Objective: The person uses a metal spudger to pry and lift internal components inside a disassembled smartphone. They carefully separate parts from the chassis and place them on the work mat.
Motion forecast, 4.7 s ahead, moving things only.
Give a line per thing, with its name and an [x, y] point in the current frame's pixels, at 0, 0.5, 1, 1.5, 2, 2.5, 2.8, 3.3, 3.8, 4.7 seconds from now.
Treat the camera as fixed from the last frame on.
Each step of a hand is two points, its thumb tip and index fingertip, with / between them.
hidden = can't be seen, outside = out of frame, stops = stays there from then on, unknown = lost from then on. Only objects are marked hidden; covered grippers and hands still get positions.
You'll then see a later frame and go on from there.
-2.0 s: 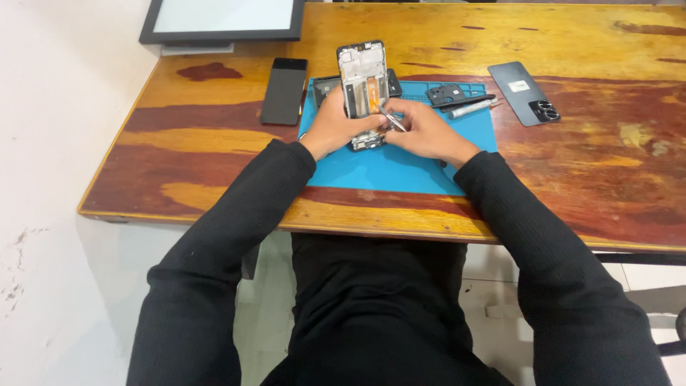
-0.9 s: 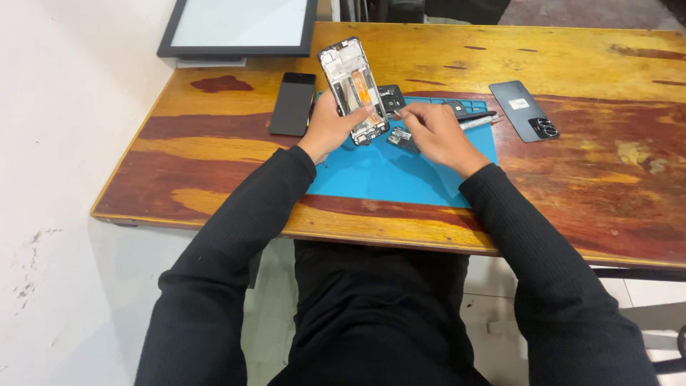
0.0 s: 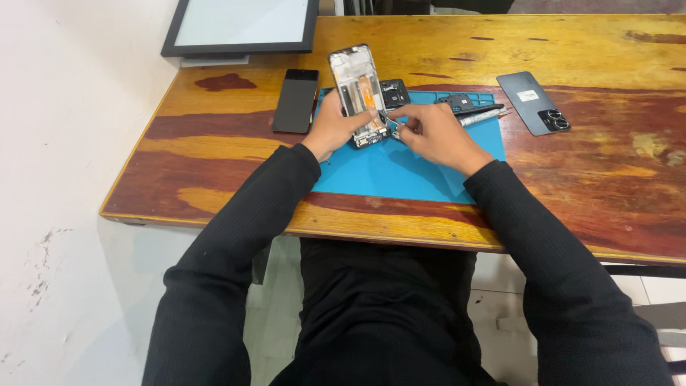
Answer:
metal spudger: [397, 122] [399, 124] [398, 129] [399, 130] [398, 131] [399, 133] [409, 126] [419, 105] [416, 98] [395, 114]
left hand: [373, 113]/[369, 92] [373, 115]/[370, 95] [373, 115]/[371, 99] [372, 116]/[371, 99] [373, 115]/[371, 101] [373, 116]/[372, 101] [375, 117]/[373, 100] [377, 121]/[373, 101] [380, 118]/[377, 104] [375, 117]/[381, 103]
right hand: [402, 130]/[391, 114] [399, 132]/[393, 114] [404, 137]/[396, 125] [405, 136]/[397, 125] [405, 139]/[395, 127] [409, 140]/[399, 130] [413, 132]/[405, 122] [414, 94]/[416, 97] [413, 94]/[410, 100] [390, 118]/[397, 114]

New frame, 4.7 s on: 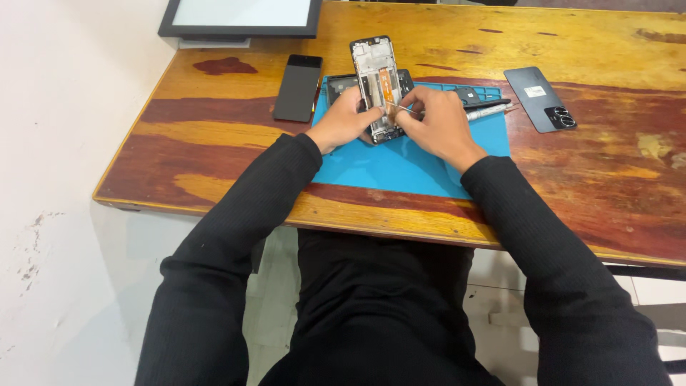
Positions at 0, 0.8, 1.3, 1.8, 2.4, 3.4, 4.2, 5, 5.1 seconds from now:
opened smartphone chassis: [378, 88] [370, 82] [361, 74] [368, 80] [374, 86] [377, 91] [381, 93] [372, 84] [370, 83]
metal spudger: [403, 108] [404, 104] [408, 98] [403, 92] [407, 89] [411, 93] [417, 94] [418, 93] [414, 99]
left hand: [383, 110]/[389, 96] [385, 106]/[384, 91] [380, 94]/[381, 85] [386, 103]/[384, 89] [388, 111]/[388, 95] [388, 117]/[389, 99] [389, 119]/[387, 105] [386, 108]/[384, 93] [384, 107]/[385, 91]
right hand: [398, 112]/[405, 108] [402, 108]/[412, 107] [403, 100]/[401, 104] [402, 98]/[397, 105] [405, 96]/[399, 105] [409, 95]/[409, 102] [411, 92]/[414, 100] [408, 93]/[418, 104] [400, 100]/[412, 111]

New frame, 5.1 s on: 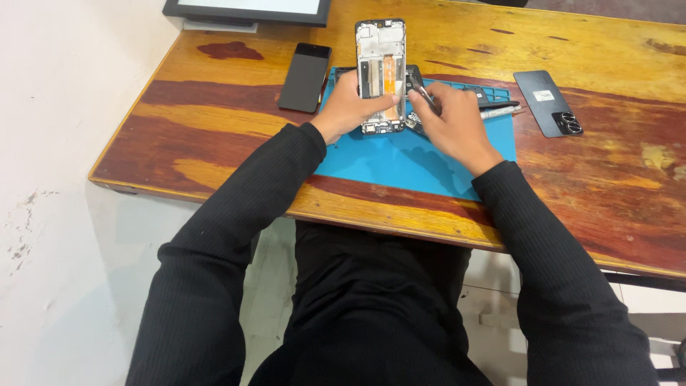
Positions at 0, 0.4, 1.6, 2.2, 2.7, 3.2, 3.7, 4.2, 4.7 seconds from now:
metal spudger: [424, 94] [419, 101] hidden [423, 93] [444, 119] [445, 138] stops
small black brush: [496, 105] [496, 105] [496, 105] [496, 105] [496, 105] [457, 112] [452, 93] [431, 109] [428, 111]
left hand: [394, 100]/[395, 84] [395, 100]/[391, 83] [392, 104]/[391, 86] [399, 124]/[395, 76] [399, 111]/[392, 76] [395, 106]/[389, 80] [395, 105]/[389, 77] [392, 99]/[389, 80] [393, 106]/[392, 84]
right hand: [411, 94]/[421, 106] [402, 112]/[421, 121] [406, 126]/[398, 117] [404, 116]/[426, 102] [449, 119]/[456, 118] [470, 117]/[461, 99] [461, 102]/[467, 92] [440, 114]/[444, 109] [439, 115]/[446, 110]

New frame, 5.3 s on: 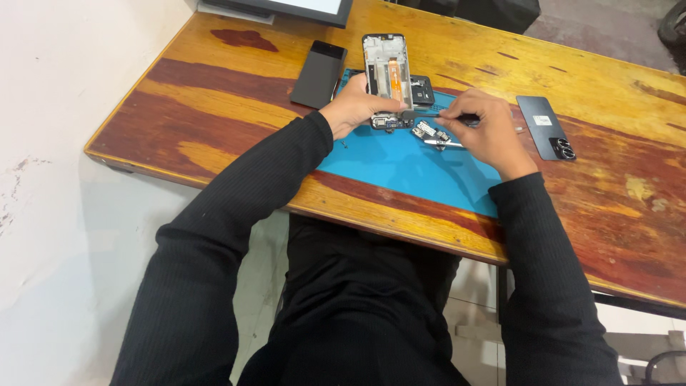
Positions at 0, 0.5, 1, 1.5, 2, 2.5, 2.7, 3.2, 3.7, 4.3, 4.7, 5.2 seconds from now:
opened smartphone chassis: [387, 81] [387, 82] [390, 80] [391, 80] [402, 58] [404, 68] [406, 70] [403, 70] [403, 70] [403, 69] [404, 72] [391, 72]
small black brush: [436, 115] [436, 116] [441, 120] [445, 118] [468, 72] [459, 81] [448, 89] [440, 85] [442, 86] [447, 88] [450, 87] [449, 109]
left hand: [403, 106]/[401, 86] [401, 112]/[401, 90] [403, 112]/[401, 92] [402, 113]/[402, 94] [392, 85]/[395, 55] [390, 97]/[393, 77] [393, 99]/[393, 86] [393, 100]/[390, 89] [392, 102]/[389, 93] [392, 102]/[389, 93] [393, 101]/[389, 94] [404, 104]/[403, 87]
right hand: [440, 122]/[449, 115] [443, 123]/[450, 120] [446, 124]/[454, 119] [450, 124]/[456, 122] [474, 86]/[479, 80] [463, 94]/[466, 86] [448, 100]/[453, 94] [445, 100]/[448, 93] [444, 103]/[448, 96] [450, 102]/[454, 94] [451, 99]/[455, 93] [456, 118]/[456, 110]

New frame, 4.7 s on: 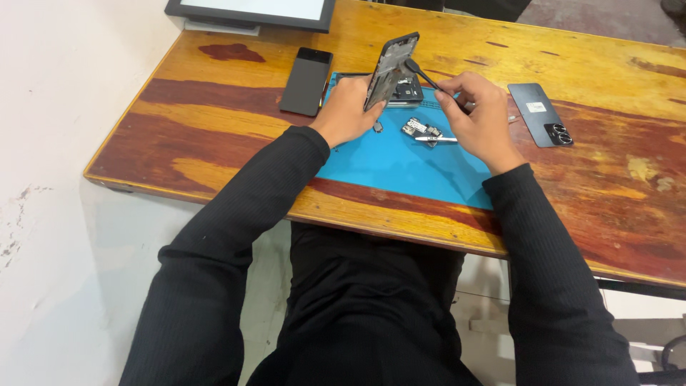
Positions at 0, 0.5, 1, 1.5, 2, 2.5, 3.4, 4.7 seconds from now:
opened smartphone chassis: [390, 72] [378, 73] [377, 73] [371, 77] [368, 75] [362, 69] [352, 61] [360, 64]
small black brush: [435, 85] [437, 105] [436, 118] [418, 103] [413, 116] [406, 113] [399, 110] [409, 110]
left hand: [382, 102]/[378, 94] [393, 104]/[391, 87] [394, 103]/[395, 87] [385, 88]/[388, 87] [386, 88]/[387, 80] [379, 83]/[379, 70] [371, 72]/[369, 64] [379, 81]/[375, 66]
right hand: [439, 95]/[443, 90] [447, 113]/[447, 105] [448, 125]/[444, 114] [430, 107]/[431, 96] [422, 121]/[424, 107] [420, 117]/[418, 107] [408, 114]/[412, 106] [419, 113]/[422, 102]

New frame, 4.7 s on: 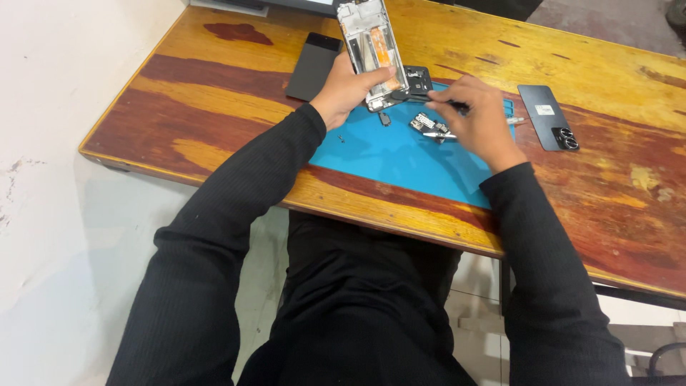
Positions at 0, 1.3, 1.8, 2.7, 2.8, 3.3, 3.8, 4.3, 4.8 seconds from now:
opened smartphone chassis: [372, 53] [373, 52] [380, 58] [387, 55] [387, 55] [393, 55] [393, 54] [396, 52] [400, 55]
small black brush: [427, 99] [508, 114] stops
small dark gray phone component: [384, 119] [390, 130] [414, 112] [419, 108] [420, 108] [416, 108] [414, 109] hidden hidden
left hand: [390, 71]/[386, 56] [389, 65]/[390, 55] [395, 73]/[397, 66] [402, 86]/[404, 65] [403, 86]/[404, 65] [408, 100]/[408, 71] [408, 100]/[405, 69] [408, 104]/[408, 69] [411, 109]/[410, 74]
right hand: [429, 106]/[433, 95] [393, 142]/[394, 135] [420, 118]/[421, 114] [430, 101]/[431, 89] [432, 100]/[434, 90] [427, 104]/[432, 97] [421, 106]/[429, 96] [424, 106]/[450, 79] [426, 103]/[434, 87]

